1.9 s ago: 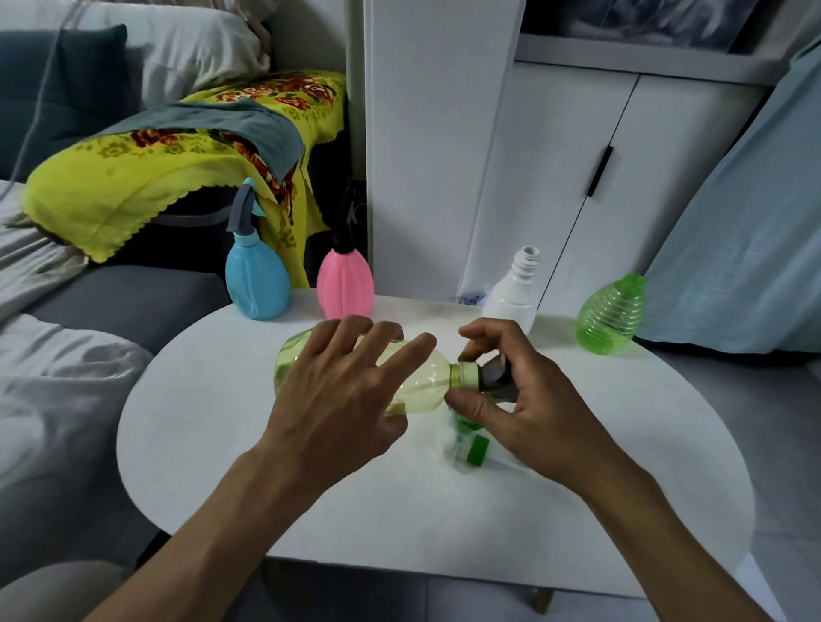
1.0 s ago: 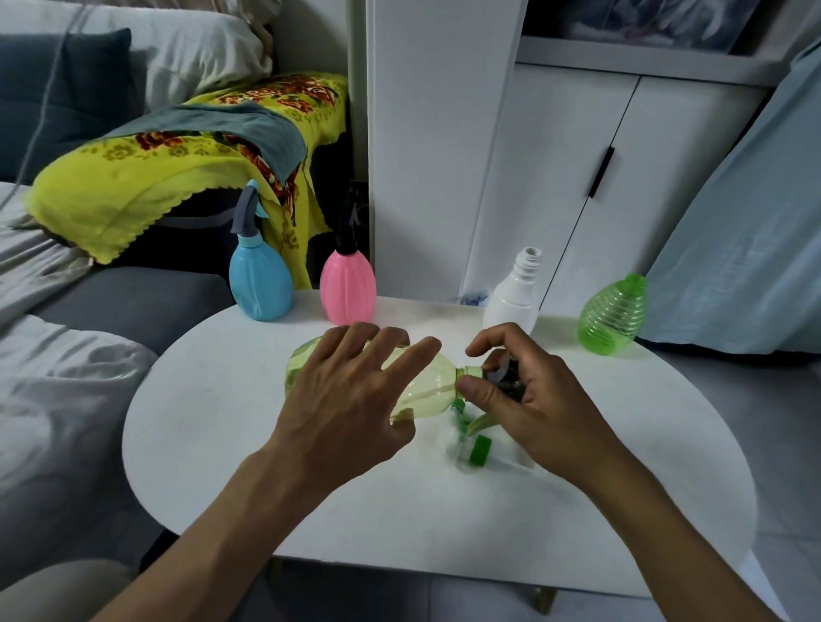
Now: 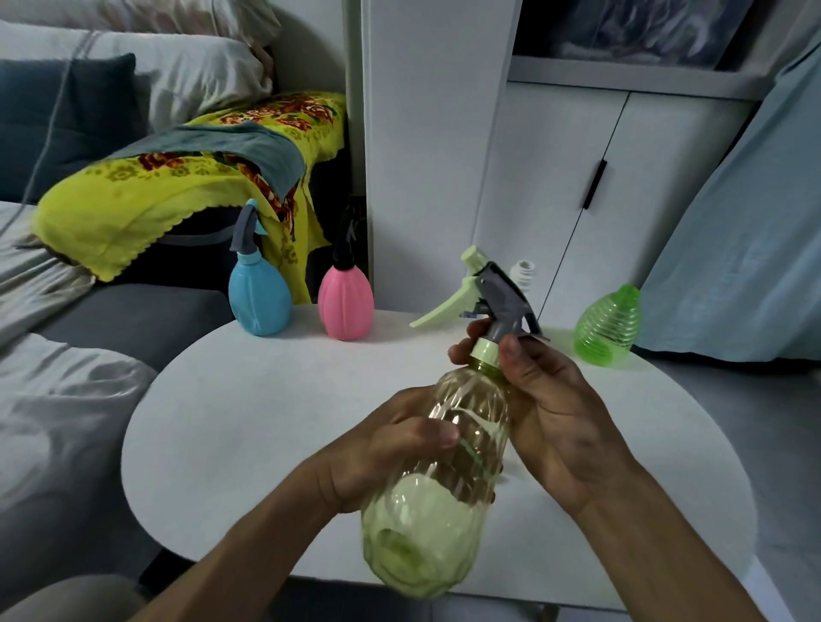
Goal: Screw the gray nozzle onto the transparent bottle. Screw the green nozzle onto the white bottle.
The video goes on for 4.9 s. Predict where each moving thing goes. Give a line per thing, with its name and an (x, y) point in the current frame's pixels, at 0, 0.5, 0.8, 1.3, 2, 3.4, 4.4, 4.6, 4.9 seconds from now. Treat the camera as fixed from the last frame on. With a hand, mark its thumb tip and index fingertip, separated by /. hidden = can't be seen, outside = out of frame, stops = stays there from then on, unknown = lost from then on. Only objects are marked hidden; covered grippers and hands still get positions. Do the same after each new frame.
transparent yellowish bottle: (436, 487) (462, 512) (465, 487) (487, 435) (494, 453) (414, 303) stops
gray spray nozzle: (495, 299) (566, 340) (563, 334) (609, 329) (592, 323) (420, 231) stops
green and clear spray nozzle: (469, 453) (469, 453) (469, 453) (469, 453) (469, 453) (469, 453) (463, 444) (458, 415) (558, 303)
left hand: (464, 430)/(482, 419) (480, 539)/(495, 480) (489, 519)/(492, 448) (521, 500)/(491, 388) (524, 492)/(501, 417) (435, 312)/(405, 282) (416, 366)/(405, 319) (418, 357)/(405, 310) (435, 363)/(427, 318)
right hand: (504, 340)/(472, 336) (513, 355)/(527, 398) (496, 361)/(536, 398) (516, 345)/(553, 382) (509, 334)/(551, 371) (488, 390)/(488, 357) (466, 460)/(476, 451) (464, 433)/(483, 424) (548, 318)/(554, 317)

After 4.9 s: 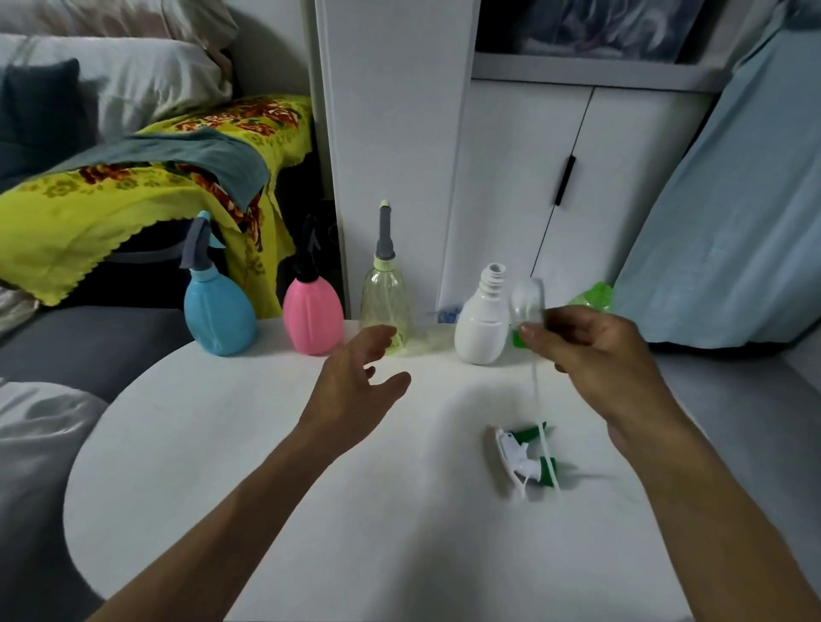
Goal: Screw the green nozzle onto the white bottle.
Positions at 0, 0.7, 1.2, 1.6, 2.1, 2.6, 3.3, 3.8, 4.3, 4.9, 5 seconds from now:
white bottle: (484, 319) (485, 316) (464, 337) (398, 381) (379, 376) (381, 366) (351, 374) (350, 391) (358, 389) stops
green and clear spray nozzle: (527, 310) (683, 252) (759, 229) (691, 241) (626, 248) (480, 314) (473, 370) (484, 381) (489, 384) (491, 398) (490, 395)
left hand: (405, 377)/(395, 330) (508, 341)/(465, 306) (471, 382)/(447, 319) (397, 435)/(368, 362) (386, 431)/(350, 355) (381, 424)/(352, 342) (345, 433)/(336, 340) (345, 451)/(344, 348) (351, 444)/(348, 346) stops
right hand: (518, 327)/(523, 325) (662, 272)/(663, 266) (728, 245)/(716, 244) (665, 254)/(653, 250) (605, 264)/(597, 259) (466, 328)/(473, 341) (444, 394)/(452, 354) (452, 410)/(459, 368) (456, 414)/(465, 369) (451, 411)/(458, 355) (450, 419)/(457, 354)

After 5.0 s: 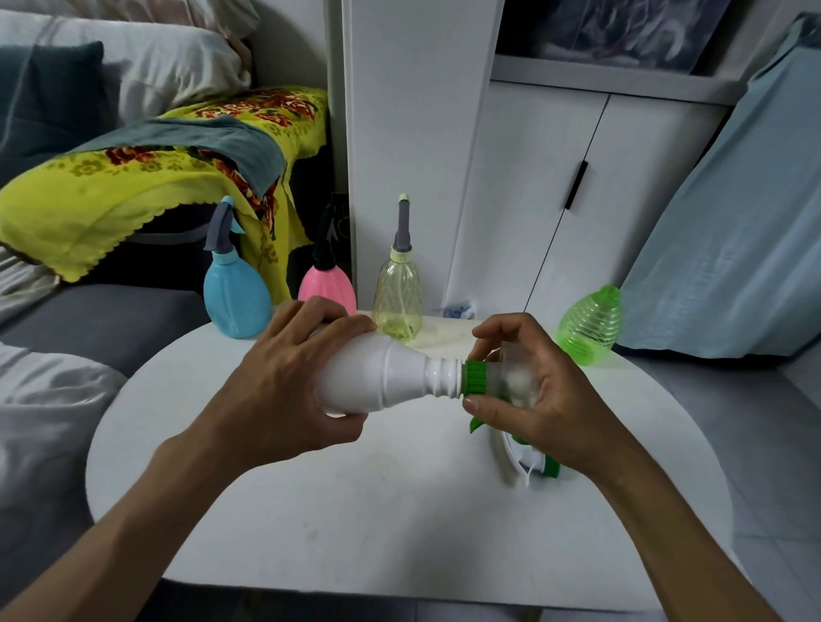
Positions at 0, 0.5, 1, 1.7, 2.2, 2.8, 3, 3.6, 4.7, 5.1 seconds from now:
white bottle: (378, 375) (382, 374) (381, 373) (380, 373) (400, 372) (448, 399) (468, 416) (485, 419) (499, 403) (478, 387)
green and clear spray nozzle: (507, 380) (512, 382) (508, 382) (507, 381) (536, 323) (557, 275) (580, 312) (620, 303) (566, 305) (531, 295)
left hand: (367, 419)/(369, 331) (371, 421)/(372, 333) (368, 420)/(370, 330) (369, 418)/(373, 329) (393, 414)/(387, 336) (436, 405)/(442, 363) (453, 445)/(464, 386) (474, 447)/(484, 393) (520, 449)/(505, 387) (507, 417)/(469, 343)
right hand: (466, 402)/(475, 341) (473, 387)/(478, 341) (470, 395)/(474, 343) (469, 395)/(476, 346) (560, 299)/(492, 311) (532, 307)/(512, 299) (531, 302)/(530, 324) (547, 326)/(571, 340) (492, 331)/(512, 343) (463, 327)/(469, 323)

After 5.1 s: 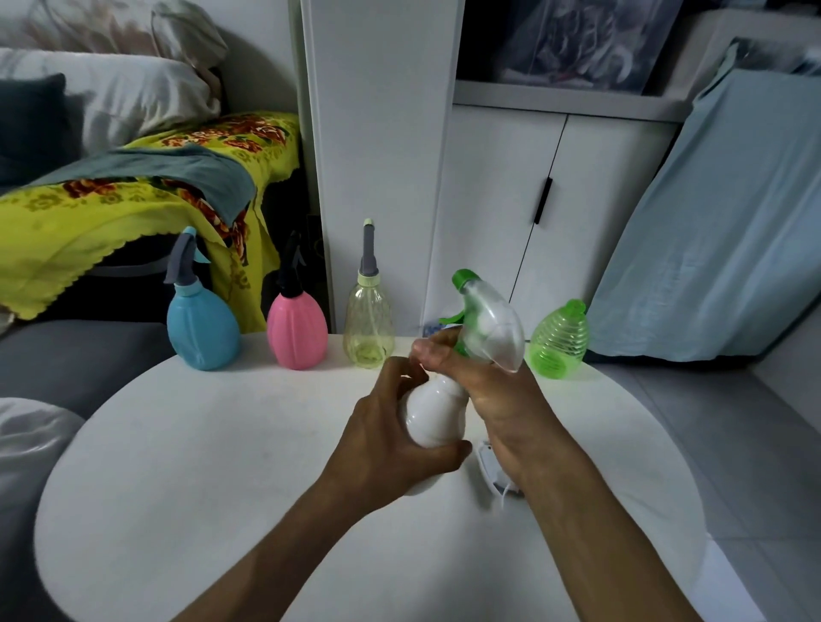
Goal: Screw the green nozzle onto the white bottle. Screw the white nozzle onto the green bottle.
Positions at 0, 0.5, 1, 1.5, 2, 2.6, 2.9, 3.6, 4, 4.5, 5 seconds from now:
white bottle: (435, 417) (421, 382) (462, 327) (463, 328) stops
green and clear spray nozzle: (486, 319) (450, 280) (486, 250) (484, 261) stops
green ribbed bottle: (558, 340) (558, 340) (558, 340) (558, 340) (558, 340) (556, 336) (560, 331) (422, 407) (392, 404) (389, 399) (408, 399)
white spray nozzle with green trigger: (496, 473) (496, 473) (496, 473) (496, 473) (496, 473) (496, 473) (496, 473) (496, 473) (489, 458) (654, 283) (564, 308)
left hand: (471, 442)/(432, 369) (452, 415)/(405, 347) (417, 393)/(386, 343) (439, 394)/(415, 347) (439, 395)/(417, 348) (441, 405)/(422, 360) (442, 404)/(424, 359) (440, 468)/(414, 364) (421, 454)/(382, 365) (394, 447)/(376, 359) (411, 449)/(395, 357)
right hand: (420, 356)/(427, 350) (433, 346)/(444, 328) (471, 300)/(488, 290) (463, 317)/(486, 302) (486, 317)/(506, 290) (539, 318)/(580, 303) (560, 310)/(585, 302) (491, 380)/(475, 360) (491, 467)/(504, 449) (639, 295)/(620, 275) (563, 325)/(548, 302)

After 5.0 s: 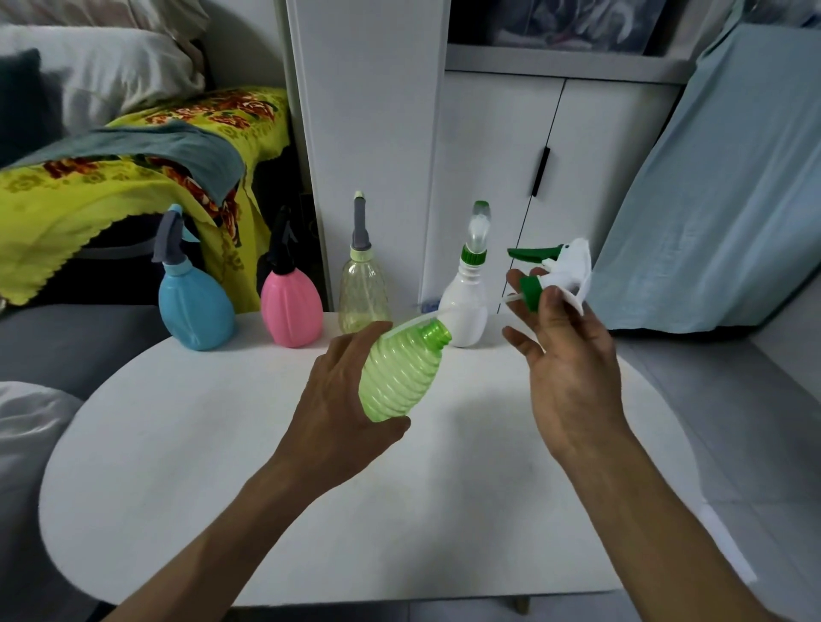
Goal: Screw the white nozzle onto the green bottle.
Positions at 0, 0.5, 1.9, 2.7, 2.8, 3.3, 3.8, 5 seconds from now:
green ribbed bottle: (402, 369) (398, 369) (393, 368) (379, 372) (378, 370) (382, 365) (380, 363) (392, 365)
white spray nozzle with green trigger: (559, 273) (567, 275) (490, 342) (476, 364) (477, 360) (479, 359) (477, 356) (483, 376)
left hand: (407, 420)/(388, 329) (403, 415)/(382, 327) (374, 410)/(390, 327) (365, 415)/(388, 327) (368, 417)/(386, 323) (363, 410)/(386, 319) (355, 407)/(381, 319) (353, 402)/(394, 325)
right hand: (558, 290)/(543, 269) (556, 290)/(543, 275) (473, 336)/(495, 327) (444, 387)/(437, 351) (446, 383)/(442, 348) (447, 381)/(445, 351) (445, 377)/(445, 338) (448, 353)/(456, 310)

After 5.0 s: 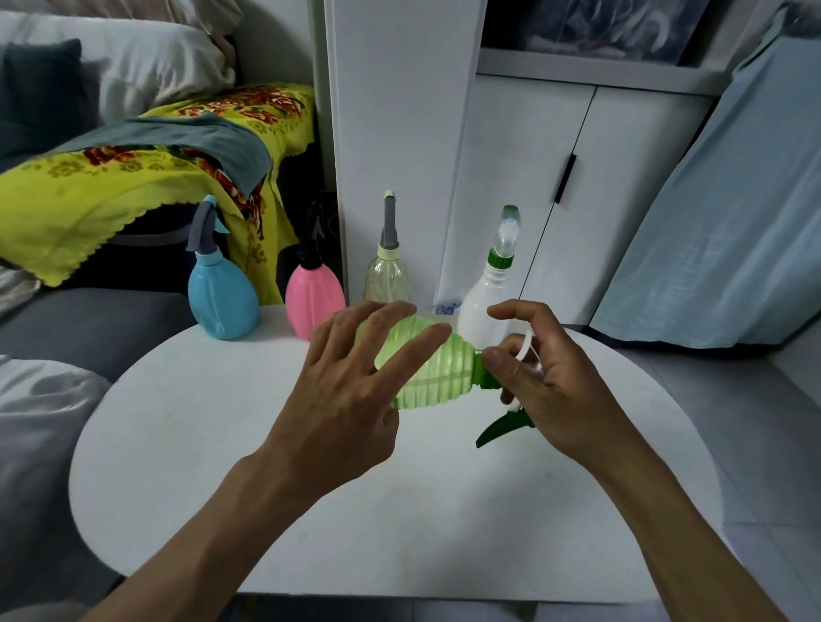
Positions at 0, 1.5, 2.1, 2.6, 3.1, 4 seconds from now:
green ribbed bottle: (421, 363) (452, 412) (489, 432) (484, 429) (493, 425) (560, 327)
white spray nozzle with green trigger: (516, 378) (528, 284) (584, 321) (580, 322) (568, 331) (601, 235)
left hand: (380, 398)/(426, 324) (433, 410)/(476, 385) (478, 434)/(503, 409) (482, 439)/(488, 403) (524, 500)/(500, 381) (492, 421)/(452, 339)
right hand: (482, 353)/(489, 312) (523, 320)/(487, 309) (546, 311)/(543, 354) (522, 324)/(551, 358) (497, 343)/(523, 376) (529, 314)/(583, 280)

